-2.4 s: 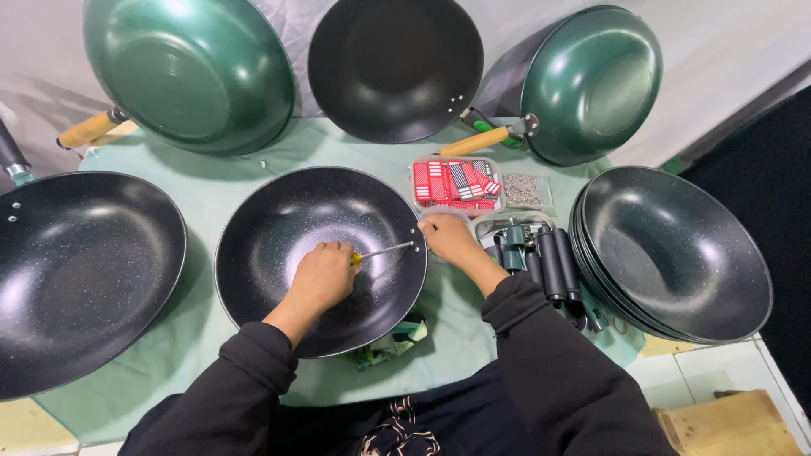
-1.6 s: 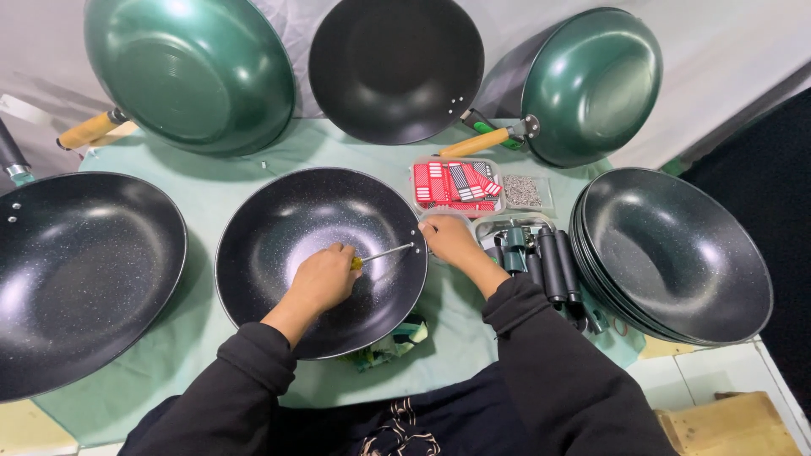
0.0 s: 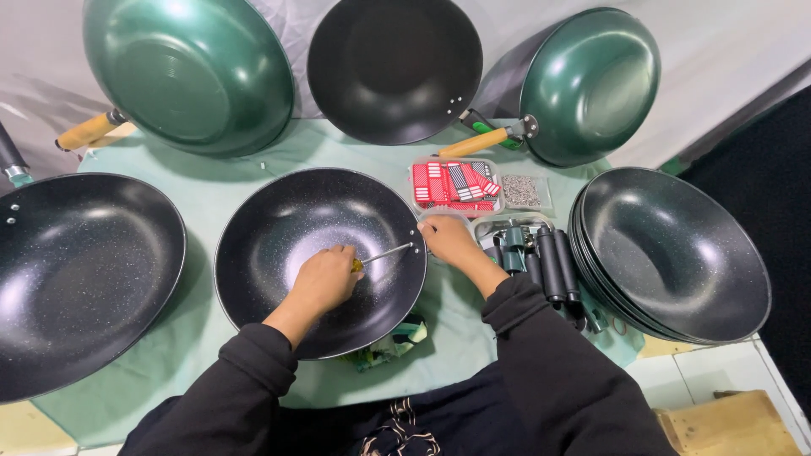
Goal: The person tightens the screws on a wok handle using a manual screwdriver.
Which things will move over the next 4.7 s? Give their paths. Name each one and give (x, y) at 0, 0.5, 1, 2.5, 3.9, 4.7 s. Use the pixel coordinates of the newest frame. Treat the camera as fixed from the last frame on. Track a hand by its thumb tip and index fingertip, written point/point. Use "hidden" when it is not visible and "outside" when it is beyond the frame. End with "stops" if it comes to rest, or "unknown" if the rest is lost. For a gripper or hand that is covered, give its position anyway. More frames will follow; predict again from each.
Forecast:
yellow-handled screwdriver: (364, 261) (363, 260) (363, 260) (361, 256) (363, 256) (425, 278)
left hand: (354, 277)/(346, 260) (356, 275)/(347, 262) (353, 273)/(347, 259) (353, 271)/(345, 256) (355, 271)/(348, 250) (424, 300)/(417, 296)
right hand: (422, 226)/(426, 237) (422, 226)/(426, 237) (422, 226)/(425, 237) (422, 227)/(426, 238) (421, 226)/(424, 237) (465, 246)/(464, 229)

